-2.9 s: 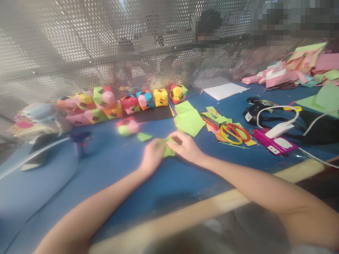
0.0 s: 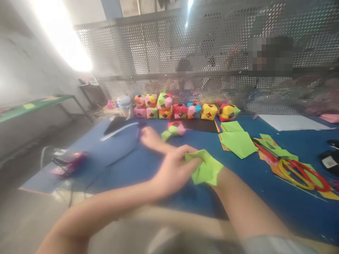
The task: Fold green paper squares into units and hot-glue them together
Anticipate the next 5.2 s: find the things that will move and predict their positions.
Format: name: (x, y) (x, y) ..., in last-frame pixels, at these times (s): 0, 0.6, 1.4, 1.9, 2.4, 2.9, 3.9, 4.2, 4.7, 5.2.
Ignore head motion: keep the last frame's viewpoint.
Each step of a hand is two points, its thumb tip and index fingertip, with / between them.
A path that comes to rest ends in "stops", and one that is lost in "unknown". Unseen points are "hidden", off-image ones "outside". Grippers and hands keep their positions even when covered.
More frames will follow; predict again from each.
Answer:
green folded paper unit: (204, 168) (216, 210) (198, 179) (193, 189) (176, 149) (183, 144) (185, 149) stops
blue hot glue gun: (140, 129) (140, 129) (140, 129) (141, 127) (189, 138) (204, 149) (198, 154) stops
left hand: (200, 159)/(202, 159) (213, 197)/(215, 198) (194, 172)/(195, 171) (191, 179)/(194, 181) (172, 147)/(175, 144) (181, 142)/(184, 141) (182, 147)/(186, 144) stops
right hand: (137, 135)/(138, 132) (157, 143)/(156, 144) (157, 136)/(155, 132) (136, 134)/(137, 132) (183, 146)/(181, 144) (201, 153)/(204, 152) (200, 160)/(201, 157) stops

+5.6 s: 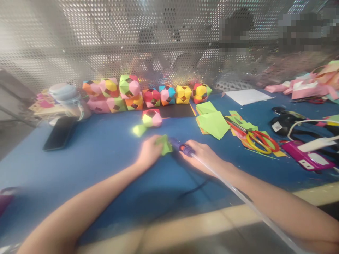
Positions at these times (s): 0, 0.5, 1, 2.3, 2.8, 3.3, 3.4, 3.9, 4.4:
green folded paper unit: (165, 145) (163, 142) (165, 146) (179, 164) (180, 165) (182, 165) (179, 159) stops
blue hot glue gun: (181, 147) (188, 138) (189, 136) stops
left hand: (160, 144)/(165, 140) (159, 142)/(162, 138) (163, 147)/(165, 142) (173, 154)/(175, 158) (176, 155)/(175, 158) (176, 157)/(176, 158) (171, 154)/(171, 155) (176, 157)/(176, 155) (177, 156)/(176, 155)
right hand: (182, 153)/(184, 151) (185, 144)/(186, 145) (191, 144)/(196, 143) (185, 155)/(183, 159) (185, 156)/(182, 156) (184, 153)/(182, 158) (184, 151)/(179, 148) (182, 156)/(180, 155) (182, 152)/(182, 157)

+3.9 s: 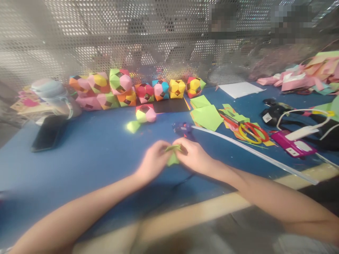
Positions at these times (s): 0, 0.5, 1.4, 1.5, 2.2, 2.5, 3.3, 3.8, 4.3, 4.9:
green folded paper unit: (173, 155) (173, 155) (162, 142) stops
blue hot glue gun: (183, 129) (183, 129) (183, 129) (185, 130) (181, 139) (178, 143) (176, 144) (179, 144) (179, 144) (185, 132)
left hand: (171, 152)/(170, 150) (171, 150)/(170, 150) (161, 140)/(161, 140) stops
right hand: (177, 151)/(174, 149) (176, 147)/(177, 151) (187, 142)/(191, 150) (191, 140)/(200, 147) (178, 144)/(183, 145) (176, 147)/(181, 147) (175, 149)/(182, 149) (177, 148)/(183, 148) (176, 148)/(183, 148) (182, 136)/(182, 137)

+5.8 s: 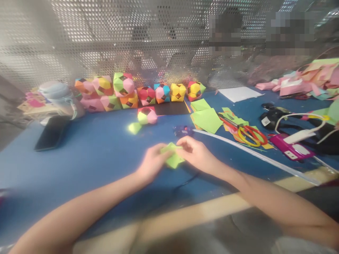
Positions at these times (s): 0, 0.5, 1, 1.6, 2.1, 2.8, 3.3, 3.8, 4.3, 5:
green folded paper unit: (173, 155) (175, 156) (174, 158) (175, 158) (178, 161) (176, 157) (173, 155) (173, 156) (164, 144) (163, 143)
left hand: (174, 151)/(172, 153) (170, 150)/(171, 152) (172, 150)/(172, 151) (171, 150)/(172, 152) (174, 154)/(174, 155) (174, 153)/(174, 152) (173, 150)/(174, 149) (173, 150)/(173, 150) (162, 140)/(161, 140) (162, 140)/(162, 141)
right hand: (177, 150)/(178, 148) (176, 150)/(176, 150) (181, 150)/(176, 153) (176, 150)/(175, 152) (179, 150)/(179, 156) (179, 148)/(177, 153) (179, 147)/(177, 151) (179, 147)/(178, 154) (192, 143)/(203, 149) (185, 143)/(184, 144)

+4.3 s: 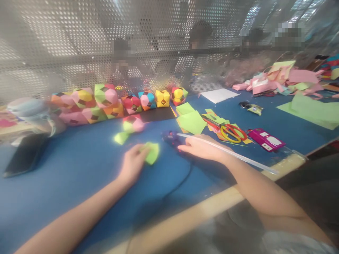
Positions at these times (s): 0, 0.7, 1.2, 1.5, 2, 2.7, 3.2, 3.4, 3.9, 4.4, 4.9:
green folded paper unit: (151, 152) (151, 152) (151, 154) (151, 154) (151, 154) (152, 157) (151, 155) (151, 154) (149, 153) (151, 157) (161, 165)
blue hot glue gun: (172, 138) (172, 142) (167, 151) (168, 151) (167, 151) (169, 151) (169, 150) (170, 149) (175, 134) stops
left hand: (149, 149)/(149, 149) (149, 149)/(149, 150) (151, 149)/(151, 150) (150, 149)/(150, 151) (150, 150)/(150, 152) (149, 151)/(151, 152) (148, 150)/(150, 150) (148, 150)/(150, 150) (146, 150)/(148, 150) (149, 151)/(150, 152) (159, 158)/(160, 159)
right hand: (179, 149)/(189, 153) (171, 149)/(171, 150) (166, 155)/(172, 154) (166, 156)/(172, 154) (168, 156)/(172, 154) (167, 155)/(173, 154) (168, 155)/(174, 154) (168, 154)/(174, 154) (173, 138)/(173, 138) (183, 148)/(195, 154) (163, 155)/(165, 157)

